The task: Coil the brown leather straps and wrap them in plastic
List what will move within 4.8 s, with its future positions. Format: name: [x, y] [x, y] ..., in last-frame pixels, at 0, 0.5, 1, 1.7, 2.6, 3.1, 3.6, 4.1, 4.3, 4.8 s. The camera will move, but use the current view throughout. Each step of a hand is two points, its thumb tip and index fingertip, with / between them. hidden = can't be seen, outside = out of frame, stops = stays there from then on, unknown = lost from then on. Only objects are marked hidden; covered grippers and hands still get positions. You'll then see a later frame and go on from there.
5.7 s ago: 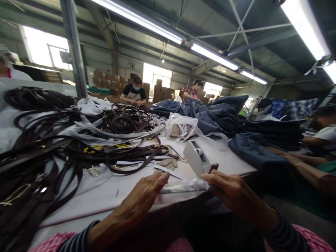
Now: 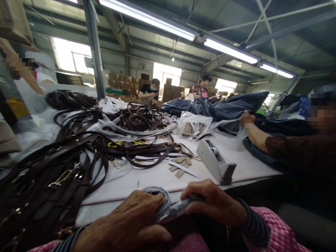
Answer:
brown leather strap in plastic sleeve: [163, 203] [160, 186] [155, 183] [151, 177] [155, 168] [152, 166] [155, 165] [159, 168] [155, 167] [167, 174]
beige paper strip: hidden hidden hidden hidden hidden [178, 160] [170, 170] [172, 179] [172, 179] [174, 195]
left hand: [165, 231]/[163, 214] [155, 195]/[159, 193] [149, 190]/[158, 191] [148, 190]/[152, 188] [155, 172]/[148, 179] [152, 161]/[155, 163] [155, 161]/[157, 161] [159, 165]/[159, 174] [157, 162]/[156, 172] [168, 175]/[165, 179]
right hand: [183, 208]/[181, 202] [166, 189]/[160, 178] [164, 187]/[159, 183] [155, 186]/[156, 181] [183, 168]/[184, 171] [184, 167]/[183, 171] [176, 170]/[179, 180] [167, 166]/[165, 175] [174, 176]/[169, 169] [175, 193]/[167, 189]

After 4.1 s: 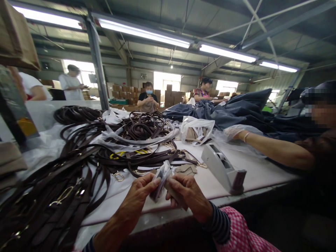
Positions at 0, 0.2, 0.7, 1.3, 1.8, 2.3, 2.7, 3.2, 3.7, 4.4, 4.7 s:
brown leather strap in plastic sleeve: [161, 181] [157, 179] [170, 187] [172, 189] [168, 191] [164, 191] [168, 190] [168, 190] [166, 191] [162, 183] [167, 186]
beige paper strip: [176, 193] [175, 193] [179, 211] [176, 202] [173, 190] [170, 187] [171, 192] [171, 191] [168, 194] [167, 185] [169, 190]
left hand: [161, 178]/[161, 187] [159, 175]/[158, 185] [171, 189]/[168, 193] [173, 200]/[173, 201] [169, 200]/[171, 195] [167, 198]/[169, 192] [172, 199]/[175, 197] [170, 197]/[173, 199] [168, 196]/[166, 201] [164, 183]/[163, 189] [169, 189]/[167, 193]
right hand: [169, 179]/[168, 188] [177, 189]/[172, 181] [180, 209]/[171, 205] [177, 205]/[175, 210] [172, 197]/[169, 188] [169, 195]/[171, 194] [170, 193]/[170, 196] [174, 190]/[173, 196] [172, 197]/[172, 200] [176, 195]/[167, 174] [238, 159]/[238, 163]

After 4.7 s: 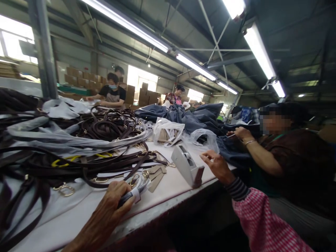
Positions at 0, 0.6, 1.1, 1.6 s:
brown leather strap in plastic sleeve: [134, 191] [129, 185] [125, 180] [123, 182]
beige paper strip: [136, 195] [132, 187] [128, 182] [127, 182]
piece of clear tape: hidden [206, 173] [204, 181] [133, 181]
left hand: [135, 194]/[133, 198] [131, 185]/[128, 191] [124, 183]/[124, 188] [123, 183]/[123, 188]
right hand: [199, 157]/[199, 160] [205, 165]/[206, 167] [203, 179]/[208, 185] [132, 182]/[137, 191]

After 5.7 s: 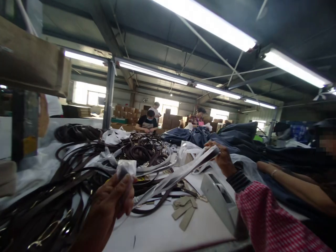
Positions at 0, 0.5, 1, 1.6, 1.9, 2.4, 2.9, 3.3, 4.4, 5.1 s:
brown leather strap in plastic sleeve: [192, 166] [328, 195] [323, 210] [261, 224] [232, 233] [233, 249] [225, 251] [218, 237] outside [192, 234]
right hand: [210, 144]/[210, 145] [326, 158]/[298, 163] [316, 195]/[294, 196] [267, 237]/[245, 231] [269, 245]/outside outside/[273, 250] [283, 247]/[273, 227] [254, 221]/[250, 222] [238, 243]/[240, 248] unknown

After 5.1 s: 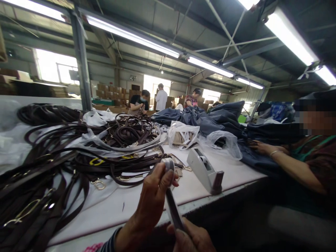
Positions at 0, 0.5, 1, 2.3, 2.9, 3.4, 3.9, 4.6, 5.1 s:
brown leather strap in plastic sleeve: [171, 196] [176, 216] [169, 192] [152, 212] [150, 201] [145, 204] [142, 198] [140, 189] [138, 187]
left hand: [172, 170]/[174, 176] [177, 198]/[179, 223] [172, 192]/[172, 198] [154, 228]/[144, 228] [141, 216]/[145, 217] [137, 216]/[141, 214] [131, 209]/[140, 209] [135, 199]/[138, 200] [139, 198]/[136, 201]

